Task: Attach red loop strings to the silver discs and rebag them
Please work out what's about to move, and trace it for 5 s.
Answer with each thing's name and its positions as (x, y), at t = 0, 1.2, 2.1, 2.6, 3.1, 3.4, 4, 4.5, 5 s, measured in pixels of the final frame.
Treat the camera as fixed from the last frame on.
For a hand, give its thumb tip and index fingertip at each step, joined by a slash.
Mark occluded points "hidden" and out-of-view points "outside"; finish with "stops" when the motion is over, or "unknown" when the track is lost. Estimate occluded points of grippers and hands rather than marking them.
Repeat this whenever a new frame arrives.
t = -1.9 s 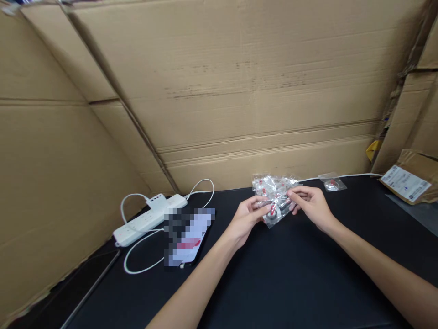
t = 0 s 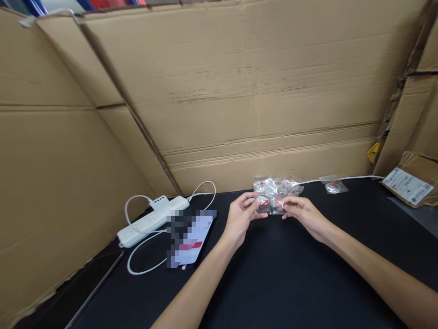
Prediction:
clear plastic bag: (271, 206) (259, 207) (243, 218) stops
silver disc: (263, 205) (288, 195) (273, 211) (267, 209) (280, 224) stops
silver disc: (279, 205) (292, 197) (285, 210) (290, 212) (292, 215) (294, 212) (292, 219) (296, 218) (295, 222)
red loop string: (264, 204) hidden (273, 211) (267, 210) (279, 225) (281, 226) hidden hidden (279, 228)
red loop string: (280, 204) hidden (284, 207) (288, 211) (292, 215) hidden hidden hidden hidden
left hand: (264, 199)/(261, 196) (246, 200)/(247, 196) (273, 212)/(273, 215) (266, 208)/(268, 210) (278, 222)/(284, 218) (284, 226)/(288, 225) (279, 225)/(277, 232) (279, 221)/(275, 232) (278, 224)/(283, 233)
right hand: (282, 205)/(277, 206) (293, 196)/(294, 197) (282, 202)/(282, 209) (290, 212)/(287, 216) (296, 213)/(297, 217) (296, 213)/(296, 213) (297, 214)/(296, 224) stops

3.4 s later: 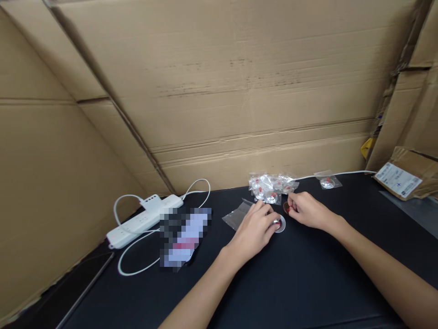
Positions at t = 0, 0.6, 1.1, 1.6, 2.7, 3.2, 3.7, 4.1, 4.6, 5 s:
silver disc: (279, 224) (274, 225) (273, 222) (276, 223) (276, 223) (272, 223) (262, 204) (261, 204) (267, 205) (269, 204)
silver disc: (288, 208) (286, 215) (290, 214) (288, 218) stops
red loop string: (276, 222) hidden hidden (274, 225) (285, 236) (282, 232) (279, 209) (276, 206) (278, 206) (281, 201)
left hand: (279, 222)/(283, 221) (274, 222)/(273, 228) (274, 218)/(270, 228) (273, 220)/(279, 229) (275, 217)/(279, 220) (275, 221)/(277, 222) (265, 204)/(265, 204) (265, 203)/(264, 204) (268, 202)/(269, 201) (273, 205)/(275, 200)
right hand: (291, 209)/(291, 209) (292, 210)/(292, 220) (289, 211)/(292, 220) (290, 210)/(292, 220) (290, 230)/(290, 228) (284, 235)/(284, 238) (278, 211)/(282, 210) (275, 208)/(276, 207) (272, 209)/(274, 211) (276, 204)/(278, 209)

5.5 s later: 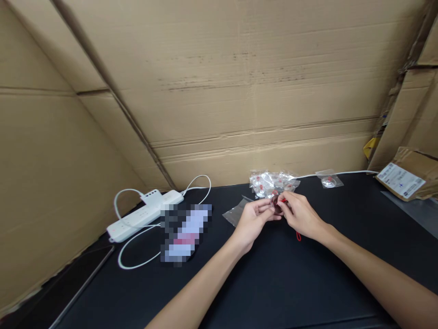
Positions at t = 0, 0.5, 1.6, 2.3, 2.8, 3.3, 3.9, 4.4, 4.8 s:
silver disc: (275, 204) (275, 203) (273, 204) (275, 209) (275, 213) (272, 217) stops
silver disc: (291, 214) (291, 214) (291, 214) (291, 214) (291, 214) (291, 214) (291, 214) (290, 218) (285, 205)
red loop string: (282, 201) (282, 202) (273, 205) (271, 207) (271, 213) (271, 218) stops
red loop string: (298, 236) (298, 236) hidden hidden hidden (298, 234) (292, 210) (286, 216) (284, 200)
left hand: (281, 207)/(284, 200) (281, 207)/(285, 200) (271, 208)/(269, 202) (269, 205)/(265, 205) (276, 211)/(279, 214) (274, 215)/(278, 213) (273, 215)/(274, 211) (264, 207)/(270, 208) (274, 206)/(275, 206)
right hand: (280, 202)/(280, 207) (281, 203)/(281, 208) (270, 217)/(267, 199) (274, 218)/(268, 201) (275, 223)/(267, 202) (303, 233)/(296, 233) (293, 209)/(296, 212) (290, 216)/(291, 217) (287, 205)/(288, 202)

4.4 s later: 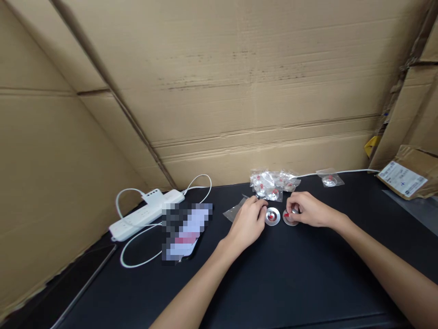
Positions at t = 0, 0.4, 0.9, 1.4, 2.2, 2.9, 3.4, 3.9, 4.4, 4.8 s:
silver disc: (290, 217) (285, 204) (274, 206) (272, 207) (274, 205) (273, 203) (275, 202) (277, 212) (278, 204) (288, 192)
red loop string: (287, 215) (284, 199) (282, 195) (275, 206) (279, 204) (273, 203) (277, 205) (275, 213) (278, 204) (286, 197)
left hand: (265, 206)/(271, 207) (274, 205)/(276, 205) (273, 208)/(276, 206) (275, 204)/(276, 205) (277, 208)/(281, 202) (275, 204)/(272, 201) (274, 203)/(272, 204) (277, 206)/(276, 206) (269, 201)/(275, 202) (273, 215)/(272, 214)
right hand: (291, 215)/(291, 216) (287, 205)/(289, 201) (284, 197)/(285, 196) (277, 207)/(270, 211) (281, 204)/(275, 207) (277, 206)/(275, 204) (272, 214)/(270, 196) (274, 218)/(277, 207) (279, 205)/(272, 202) (283, 193)/(282, 190)

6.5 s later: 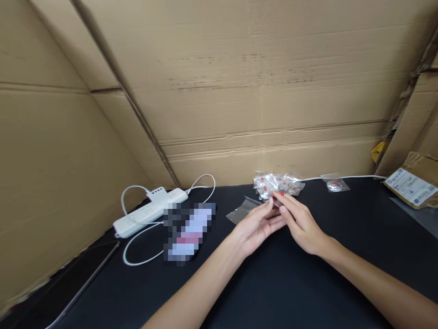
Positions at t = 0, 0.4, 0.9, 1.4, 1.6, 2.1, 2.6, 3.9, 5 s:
silver disc: (276, 205) (274, 204) (277, 203) (277, 201) (274, 200) (273, 199) (264, 197) (273, 199) (270, 200)
red loop string: (282, 194) (274, 200) (280, 203) (281, 204) (281, 202) (276, 211) (267, 204) (279, 201) (276, 200)
left hand: (275, 199)/(283, 198) (271, 197)/(275, 194) (275, 200)/(277, 199) (278, 203)/(277, 198) (276, 201)/(274, 195) (276, 200)/(271, 195) (270, 197)/(262, 195) (275, 199)/(269, 200) (277, 198)/(279, 197)
right hand: (281, 211)/(271, 193) (280, 209)/(271, 189) (284, 199)/(284, 199) (283, 203)/(289, 212) (283, 207)/(284, 208) (274, 224)/(276, 222) (268, 229)/(263, 202) (276, 206)/(278, 210) (279, 202)/(290, 207)

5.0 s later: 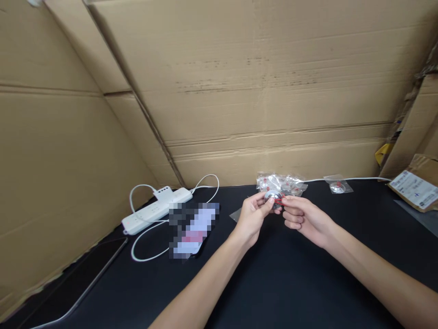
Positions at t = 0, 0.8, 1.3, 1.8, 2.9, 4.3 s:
silver disc: (274, 199) (277, 202) (278, 199) (277, 200) (277, 203) (282, 208)
red loop string: (279, 200) (282, 202) (284, 199) (281, 202) (282, 205) (291, 200)
left hand: (280, 198)/(282, 198) (282, 199)/(285, 199) (283, 199)/(284, 199) (281, 199)/(283, 199) (282, 202)/(284, 203) (283, 205)/(279, 206)
right hand: (283, 201)/(293, 207) (289, 201)/(299, 204) (285, 199)/(286, 206) (289, 200)/(283, 197) (285, 205)/(287, 211) (289, 199)/(289, 208)

